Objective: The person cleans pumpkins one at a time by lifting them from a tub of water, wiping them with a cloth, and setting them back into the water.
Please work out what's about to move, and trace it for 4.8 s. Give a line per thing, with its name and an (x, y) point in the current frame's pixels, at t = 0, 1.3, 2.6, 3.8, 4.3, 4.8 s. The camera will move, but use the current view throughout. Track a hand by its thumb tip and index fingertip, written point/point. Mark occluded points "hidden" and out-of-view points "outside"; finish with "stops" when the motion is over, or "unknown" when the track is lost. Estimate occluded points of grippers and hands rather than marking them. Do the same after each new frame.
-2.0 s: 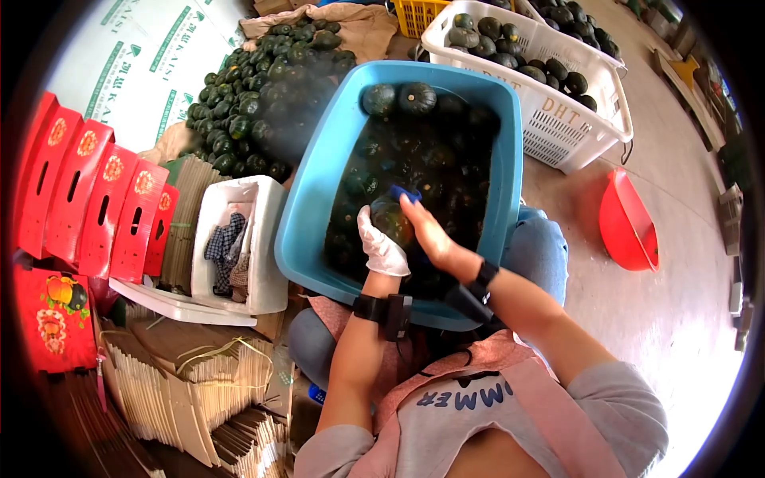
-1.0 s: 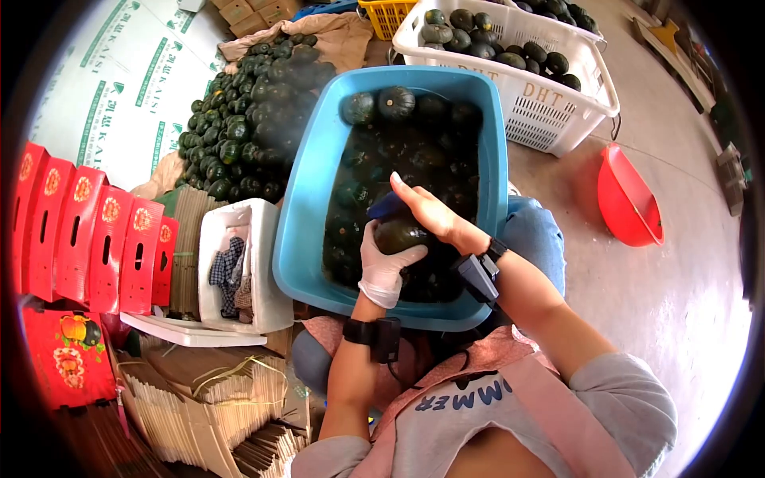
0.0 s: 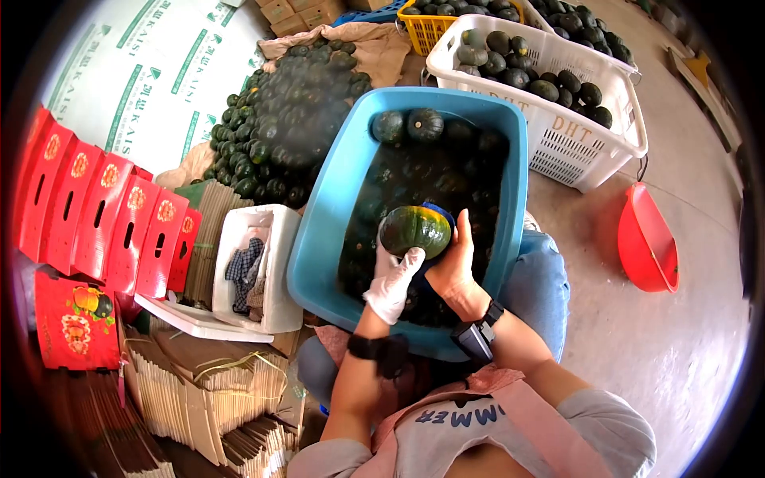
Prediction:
blue cloth: (441, 214) (413, 264) (393, 214) (403, 223) (417, 213) (422, 222)
green pumpkin with yellow patch: (415, 232) (330, 162) hidden hidden hidden hidden
dark green pumpkin: hidden hidden (364, 233) (395, 255) (406, 248) (397, 236)
left hand: (418, 246)/(398, 218) (297, 189)/(320, 174) (340, 216)/(369, 207) (377, 226)/(395, 220) (377, 228)/(398, 222) (388, 224)/(374, 218)
right hand: (465, 207)/(422, 206) (405, 262)/(417, 258) (401, 229)/(389, 212) (404, 231)/(405, 213) (426, 208)/(407, 218) (429, 213)/(409, 204)

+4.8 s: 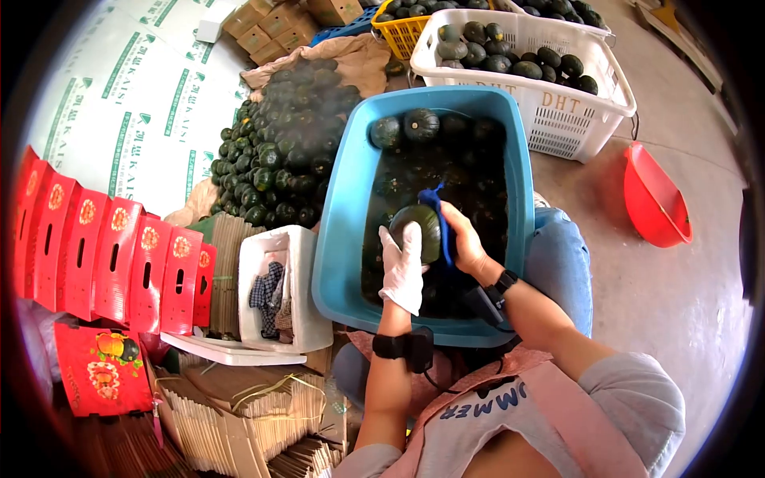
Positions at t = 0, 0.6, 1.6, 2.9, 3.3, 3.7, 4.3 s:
blue cloth: (438, 215) (413, 222) (406, 213) (451, 218) (445, 251) (442, 271) hidden
dark green pumpkin: (416, 233) (422, 249) (419, 249) (429, 236) (426, 247) (302, 154) hidden
left hand: (405, 222)/(391, 220) (407, 231)/(410, 217) (398, 234)/(406, 215) (422, 235)/(416, 222) (439, 259)/(410, 239) (289, 199)/(292, 169) (467, 213)/(442, 185)
right hand: (442, 205)/(422, 201) (413, 207)/(410, 212) (416, 224)/(407, 213) (458, 198)/(430, 203) (444, 222)/(422, 235) (437, 256)/(440, 246) (450, 267)/(447, 265)

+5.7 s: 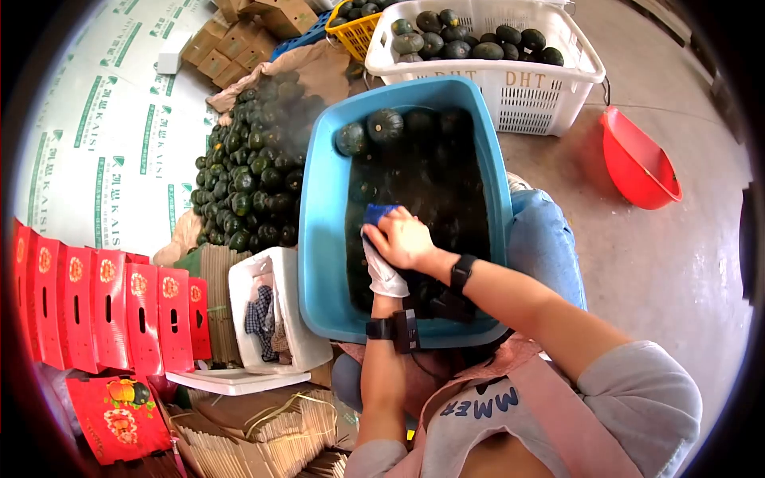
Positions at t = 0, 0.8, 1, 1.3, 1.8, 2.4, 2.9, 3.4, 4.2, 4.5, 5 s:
blue cloth: (378, 213) (360, 238) (386, 237) (416, 269) (384, 225) (379, 215) (427, 286) (420, 289) (402, 237) (392, 210) (397, 207)
glossy green pumpkin: (385, 237) (380, 253) (393, 251) (392, 238) (369, 230) (402, 246) (404, 246) (267, 205) (266, 122) hidden hidden
dark green pumpkin: hidden hidden hidden hidden hidden hidden hidden hidden (404, 217) (399, 224) (387, 240)
left hand: (364, 225)/(391, 210) (336, 236)/(356, 224) (359, 236)/(361, 222) (342, 246)/(358, 216) (357, 219)/(351, 213) (385, 235)/(383, 221) (409, 245)/(382, 224) (244, 216)/(266, 193) (409, 189)/(408, 186) (393, 194)/(411, 195) (394, 223)/(421, 208)
right hand: (370, 230)/(380, 227) (359, 259)/(351, 233) (367, 212)/(366, 223) (390, 195)/(372, 216) (378, 214)/(369, 217) (387, 208)/(383, 221) (409, 239)/(390, 247) (417, 257)/(418, 267) (412, 206)/(416, 212) (390, 231)/(388, 218) (403, 200)/(393, 218)

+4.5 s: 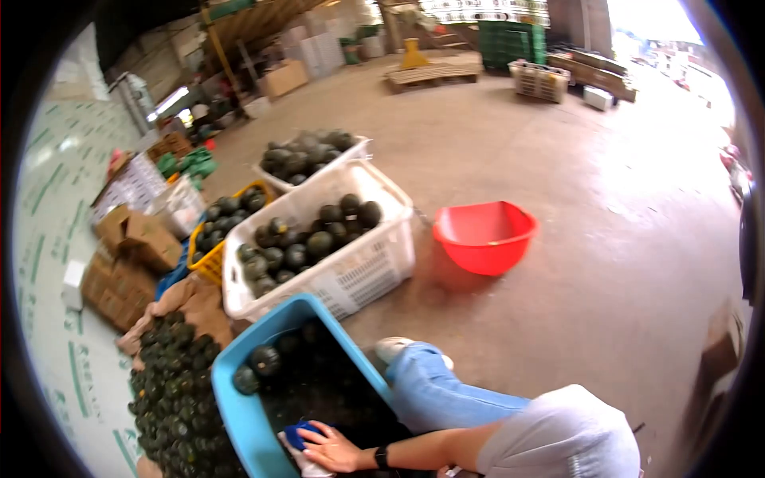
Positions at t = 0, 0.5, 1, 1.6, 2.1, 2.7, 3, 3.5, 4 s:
blue cloth: (300, 434) (300, 433) (300, 431) (299, 465) (291, 454) (311, 442) (299, 441) (355, 433) hidden
dark green pumpkin: (325, 430) (310, 447) (335, 419) (334, 442) (360, 431) (346, 425) (342, 432) (297, 448) (186, 450)
left hand: (293, 424)/(307, 416) (299, 450)/(314, 429) (286, 468)/(283, 456) outside/(282, 464) (298, 471)/(298, 460) (309, 469)/(294, 456) (321, 462)/(298, 459) (258, 468)/(263, 455) (330, 414)/(307, 401)
right hand: (306, 450)/(302, 440) (299, 429)/(303, 441) (295, 445)/(291, 431) (314, 475)/(302, 465) (286, 441)/(288, 453) (305, 429)/(296, 446) (309, 458)/(299, 441) (340, 434)/(350, 417) (369, 439)/(378, 429)

